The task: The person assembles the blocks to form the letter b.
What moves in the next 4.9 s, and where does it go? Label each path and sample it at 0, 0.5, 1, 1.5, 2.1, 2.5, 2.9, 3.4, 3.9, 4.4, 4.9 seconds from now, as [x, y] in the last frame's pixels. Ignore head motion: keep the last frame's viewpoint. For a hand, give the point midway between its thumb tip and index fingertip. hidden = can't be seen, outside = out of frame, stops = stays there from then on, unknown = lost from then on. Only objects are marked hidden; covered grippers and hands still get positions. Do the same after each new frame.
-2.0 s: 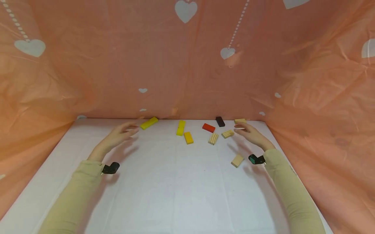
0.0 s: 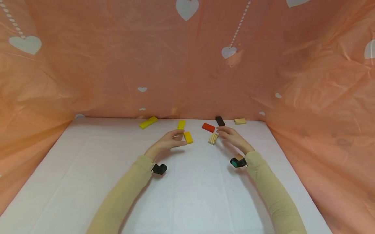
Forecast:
short orange-yellow block: [188, 137] [188, 137] [188, 137] [189, 138] [189, 142] [190, 143] [189, 143] [181, 151] [169, 158] [166, 172] [166, 178]
striped wooden block: [213, 138] [213, 138] [213, 138] [213, 138] [213, 138] [213, 138] [213, 138] [213, 138] [207, 139] [193, 143] [177, 151]
left hand: [183, 138] [185, 138] [187, 136] [187, 137] [189, 141] [190, 142] [188, 141] [179, 148] [166, 156] [163, 169] [163, 175]
right hand: [215, 130] [212, 135] [211, 137] [211, 138] [210, 138] [210, 139] [210, 138] [210, 136] [205, 137] [191, 141] [175, 149]

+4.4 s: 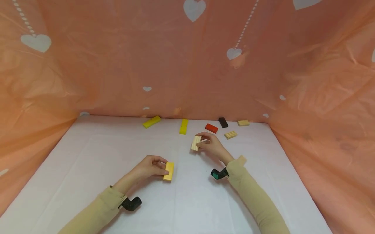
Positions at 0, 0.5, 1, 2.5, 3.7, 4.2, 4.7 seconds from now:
short orange-yellow block: [169, 171] [168, 177] stops
striped wooden block: [196, 144] [180, 151] [171, 156] [169, 161] stops
left hand: [166, 168] [165, 175] [163, 174] stops
right hand: [194, 141] [178, 148] [170, 154] [167, 159] [168, 158] [172, 144] [171, 130]

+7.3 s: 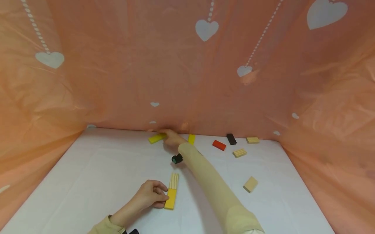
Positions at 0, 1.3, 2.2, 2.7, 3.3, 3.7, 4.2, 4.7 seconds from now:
long yellow block: [158, 138] [160, 144] [159, 146] [165, 145] [174, 151] [180, 153] [181, 157] [179, 159]
right hand: [159, 138] [160, 145] [160, 145] [164, 145] [173, 151] [179, 154] stops

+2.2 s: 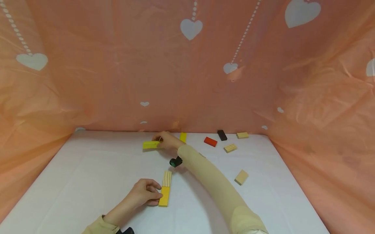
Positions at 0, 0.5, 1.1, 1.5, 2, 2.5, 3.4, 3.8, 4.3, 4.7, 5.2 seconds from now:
long yellow block: [151, 145] [156, 144] [166, 149] [172, 151] [173, 154] [171, 157] [170, 160] stops
right hand: [152, 145] [156, 144] [165, 150] [171, 153] [171, 156] [171, 154] [168, 157] [168, 157] [169, 159] [169, 158] [175, 151]

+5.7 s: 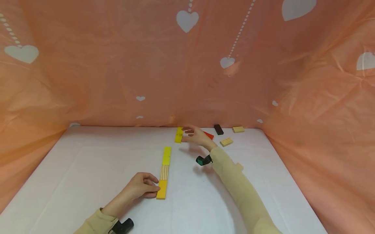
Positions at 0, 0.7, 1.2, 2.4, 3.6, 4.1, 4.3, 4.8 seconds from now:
long yellow block: [179, 135] [179, 135] [179, 135] [181, 134] [172, 134] [171, 135] stops
right hand: [179, 134] [178, 131] [177, 133] [177, 133] [171, 130] [169, 133] stops

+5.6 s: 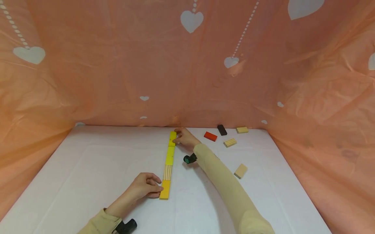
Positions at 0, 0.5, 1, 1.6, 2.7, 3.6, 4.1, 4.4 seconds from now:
right hand: [171, 136] [171, 135] [175, 130] [189, 134] [238, 165] [238, 171] stops

